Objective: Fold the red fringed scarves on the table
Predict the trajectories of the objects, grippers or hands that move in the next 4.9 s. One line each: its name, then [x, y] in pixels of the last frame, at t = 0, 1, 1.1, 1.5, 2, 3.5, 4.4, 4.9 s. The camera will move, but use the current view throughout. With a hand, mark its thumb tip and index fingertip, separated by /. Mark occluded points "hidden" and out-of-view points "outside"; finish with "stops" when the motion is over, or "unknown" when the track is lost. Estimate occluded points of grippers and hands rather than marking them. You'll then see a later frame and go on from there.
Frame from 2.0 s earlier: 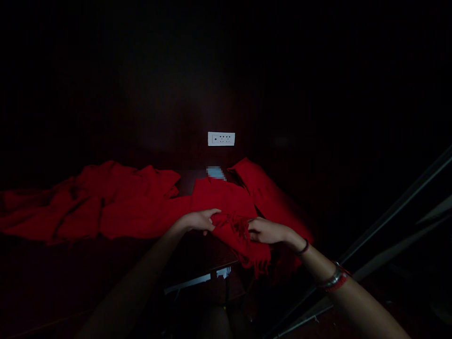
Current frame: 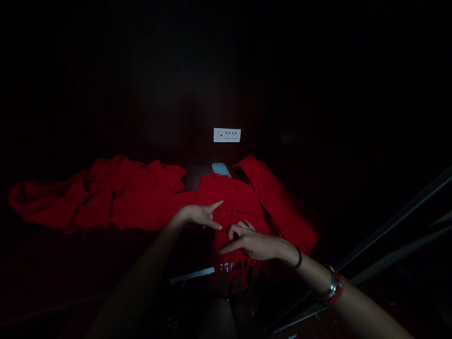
left hand: [221, 232]/[220, 202] [213, 205]/[196, 189] [213, 203]/[195, 188] [209, 199]/[193, 186] [203, 192]/[192, 185] [215, 201]/[206, 189] [208, 206]/[199, 188] [211, 198]/[210, 189]
right hand: [245, 244]/[221, 252] [250, 212]/[247, 214] [246, 203]/[245, 206] [228, 193]/[233, 193] [241, 185]/[242, 187] [266, 215]/[256, 197] [243, 209]/[236, 207] [230, 185]/[229, 183]

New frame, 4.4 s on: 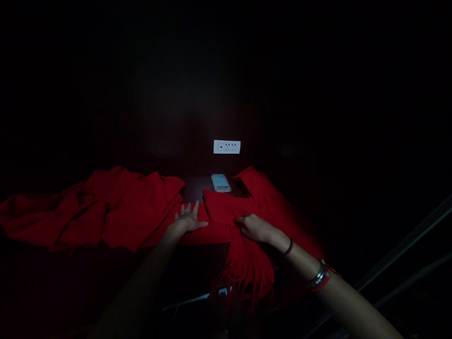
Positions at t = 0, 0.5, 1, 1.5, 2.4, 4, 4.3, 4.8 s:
left hand: [206, 221]/[197, 201] [209, 212]/[208, 202] [214, 220]/[209, 208] [197, 225]/[199, 214] [209, 228]/[210, 224] unknown
right hand: [243, 225]/[236, 222] [229, 198]/[229, 196] [245, 185]/[246, 183] [232, 225]/[227, 211] [247, 225]/[241, 227] [244, 226]/[244, 219] [265, 232]/[254, 224] [275, 245]/[262, 229]

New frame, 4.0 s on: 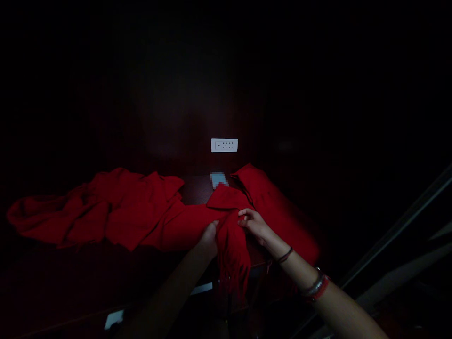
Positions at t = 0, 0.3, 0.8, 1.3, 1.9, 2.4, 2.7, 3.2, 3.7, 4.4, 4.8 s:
red fringed scarf: [227, 220] [229, 222] [233, 225] [236, 223] [239, 223] [234, 224] [236, 223] [232, 224] [230, 224] [233, 220] [233, 220]
right hand: [240, 220]/[240, 214] [260, 226]/[250, 219] [270, 238]/[258, 224] [257, 215]/[255, 208] [270, 223]/[258, 218] [246, 201]/[245, 201] [239, 207]/[242, 211] [237, 195]/[238, 194] [238, 189]/[237, 188] stops

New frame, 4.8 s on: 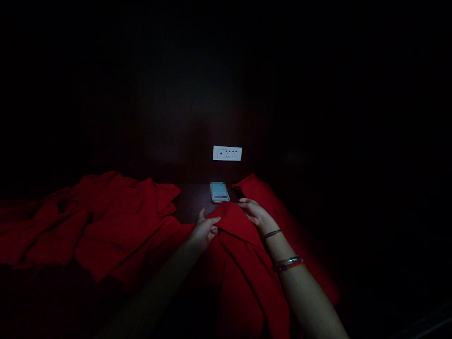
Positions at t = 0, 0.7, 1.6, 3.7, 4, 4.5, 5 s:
red fringed scarf: [232, 243] [230, 245] [234, 246] [234, 254] [230, 256] [226, 255] [227, 259]
left hand: [219, 218]/[205, 209] [215, 222]/[203, 207] [227, 233]/[229, 220] [212, 234]/[206, 222] [200, 237]/[196, 226] unknown
right hand: [236, 204]/[237, 204] [229, 218]/[227, 201] [246, 208]/[247, 192] [238, 257]/[237, 236] [227, 252]/[228, 229] [221, 241]/[220, 226] [223, 239]/[224, 225]

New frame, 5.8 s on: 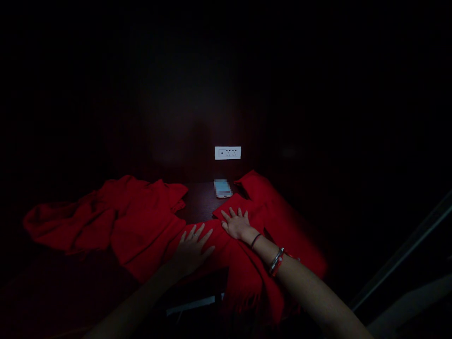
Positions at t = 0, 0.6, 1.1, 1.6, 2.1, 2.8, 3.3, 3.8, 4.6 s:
red fringed scarf: [229, 243] [234, 232] [238, 228] [241, 226] [237, 231] [238, 241] [236, 243] [239, 239] [236, 237]
left hand: [211, 247]/[211, 230] [223, 205]/[220, 208] [222, 194]/[223, 195] [234, 202]/[233, 199] [237, 214]/[233, 212] [239, 225]/[249, 217] [243, 222]/[251, 220] [236, 215]/[237, 215] [226, 213]/[227, 211]
right hand: [220, 220]/[222, 210] [235, 199]/[237, 198] [240, 181]/[236, 179] [242, 177]/[241, 170] [240, 192]/[236, 179] [249, 235]/[251, 225] [254, 232]/[259, 211] unknown

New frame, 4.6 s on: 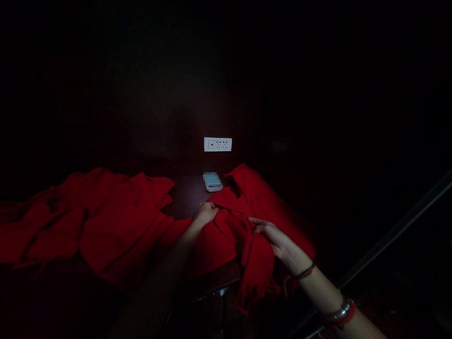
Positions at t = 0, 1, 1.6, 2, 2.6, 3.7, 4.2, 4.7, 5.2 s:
red fringed scarf: [229, 232] [230, 230] [231, 231] [230, 230] [226, 230] [224, 228] [220, 224] stops
left hand: [218, 207]/[219, 206] [213, 211]/[206, 206] [228, 226]/[226, 212] [220, 228]/[219, 213] [225, 255]/[230, 255] [218, 192]/[213, 190] [209, 195]/[214, 182] [211, 195]/[208, 187] [204, 195]/[207, 192]
right hand: [257, 233]/[247, 218] [268, 235]/[256, 222] [253, 235]/[248, 219] [268, 238]/[258, 231] [255, 227]/[245, 221] [237, 191]/[234, 193] [229, 197]/[227, 197] [237, 187]/[232, 183] [230, 190]/[227, 183]

